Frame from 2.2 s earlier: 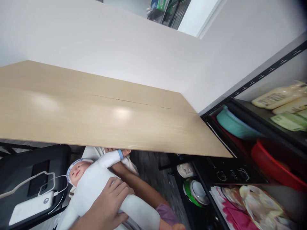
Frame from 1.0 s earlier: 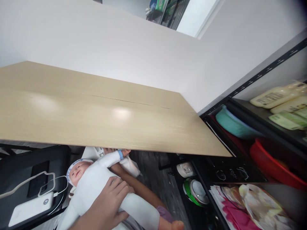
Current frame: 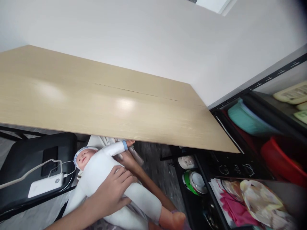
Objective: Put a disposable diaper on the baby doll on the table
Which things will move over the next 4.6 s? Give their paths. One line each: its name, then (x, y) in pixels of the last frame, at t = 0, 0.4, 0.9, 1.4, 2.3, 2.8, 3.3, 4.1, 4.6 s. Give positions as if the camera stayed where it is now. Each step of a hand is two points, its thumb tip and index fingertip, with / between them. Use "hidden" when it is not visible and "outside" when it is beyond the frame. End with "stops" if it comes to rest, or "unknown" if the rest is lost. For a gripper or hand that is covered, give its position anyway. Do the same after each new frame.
baby doll in white outfit: (105, 177) (107, 177) (110, 179) (105, 188) (135, 133) (132, 108) (132, 91) (132, 86) (133, 86)
left hand: (126, 195)/(136, 184) (127, 195)/(140, 185) (101, 191)/(105, 188) (84, 201)/(80, 188) (115, 122)/(109, 118) (115, 101)/(110, 98) (119, 85)/(114, 82) (114, 86)/(111, 79) (110, 85)/(109, 81)

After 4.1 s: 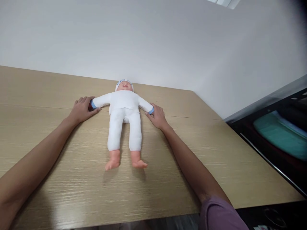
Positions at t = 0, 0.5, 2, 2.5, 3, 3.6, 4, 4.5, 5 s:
left hand: (99, 109)/(95, 99) (93, 110)/(92, 103) outside outside outside outside (96, 189)/(108, 170) (124, 154)/(140, 155) (147, 140)/(153, 126)
right hand: (146, 112)/(150, 104) (154, 112)/(154, 107) outside/(140, 222) outside outside outside/(126, 206) unknown

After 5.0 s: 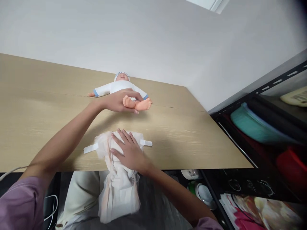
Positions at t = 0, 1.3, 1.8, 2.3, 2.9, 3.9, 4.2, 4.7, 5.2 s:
baby doll in white outfit: (122, 91) (116, 88) (121, 95) (120, 96) (121, 97) (120, 104) stops
white disposable diaper: (120, 169) (116, 118) (118, 120) (118, 120) (117, 118) (121, 104) (121, 108) (120, 112) (120, 113)
left hand: (137, 114)/(142, 106) (132, 103)/(137, 94) (119, 117)/(123, 108) (96, 122)/(111, 120) (110, 126)/(111, 123) (115, 92)/(111, 100) (114, 90)/(111, 91) (135, 110)/(132, 103) (134, 111)/(132, 101)
right hand: (111, 151)/(111, 135) (127, 108)/(127, 104) (131, 116)/(128, 106) (139, 125)/(131, 124) (128, 132)/(127, 122) (130, 96)/(131, 103) (139, 102)/(139, 106) (139, 114)/(142, 114) (137, 115)/(142, 115)

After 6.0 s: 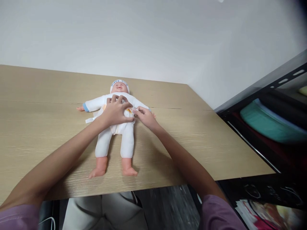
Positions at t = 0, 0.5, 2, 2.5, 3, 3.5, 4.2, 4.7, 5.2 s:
left hand: (134, 119)/(132, 107) (133, 118)/(131, 105) (95, 109)/(86, 115) (107, 100)/(105, 102) (109, 110)/(106, 106) (103, 104)/(100, 104) (116, 133)/(107, 133) (114, 132)/(110, 132) (113, 132)/(109, 133)
right hand: (132, 110)/(136, 114) (131, 118)/(126, 110) (103, 114)/(103, 102) (108, 105)/(106, 97) (109, 105)/(106, 98) (120, 101)/(112, 93) (124, 135)/(125, 135) (121, 137)/(121, 133) (119, 140)/(120, 133)

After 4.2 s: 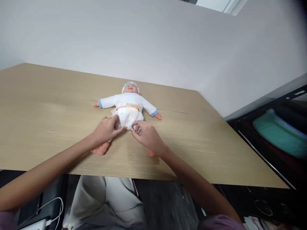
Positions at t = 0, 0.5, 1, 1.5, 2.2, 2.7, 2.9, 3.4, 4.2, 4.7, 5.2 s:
left hand: (126, 127)/(118, 126) (124, 125)/(121, 126) (124, 125)/(120, 126) (124, 126)/(118, 118) (126, 123)/(123, 121) (125, 125)/(119, 119) (126, 125)/(120, 123) (126, 126)/(121, 127) (122, 115)/(118, 124) (122, 120)/(120, 122) (112, 104)/(110, 98)
right hand: (133, 129)/(133, 129) (130, 131)/(130, 128) (128, 133)/(130, 128) (132, 129)/(135, 124) (129, 134)/(130, 127) (134, 126)/(138, 126) (133, 127)/(136, 126) (132, 127)/(133, 128) (134, 125)/(135, 126) (137, 135)/(136, 127) (146, 110)/(150, 102)

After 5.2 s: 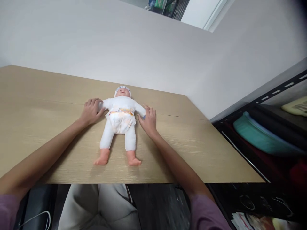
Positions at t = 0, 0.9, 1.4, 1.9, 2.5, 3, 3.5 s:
baby doll in white outfit: (122, 112) (128, 122) outside outside outside stops
white disposable diaper: (121, 121) (133, 133) outside outside outside outside outside
left hand: (105, 109)/(103, 103) (111, 118)/(101, 112) outside outside outside outside outside
right hand: (139, 115)/(142, 106) (140, 118)/(139, 115) outside/(133, 205) (135, 209)/(129, 198) (126, 220)/(124, 223) (124, 219)/(124, 221) (133, 191)/(131, 193)

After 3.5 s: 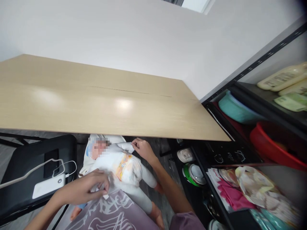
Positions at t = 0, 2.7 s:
baby doll in white outfit: (116, 166) (104, 170)
left hand: (105, 191)/(106, 193) (124, 182)/(135, 173)

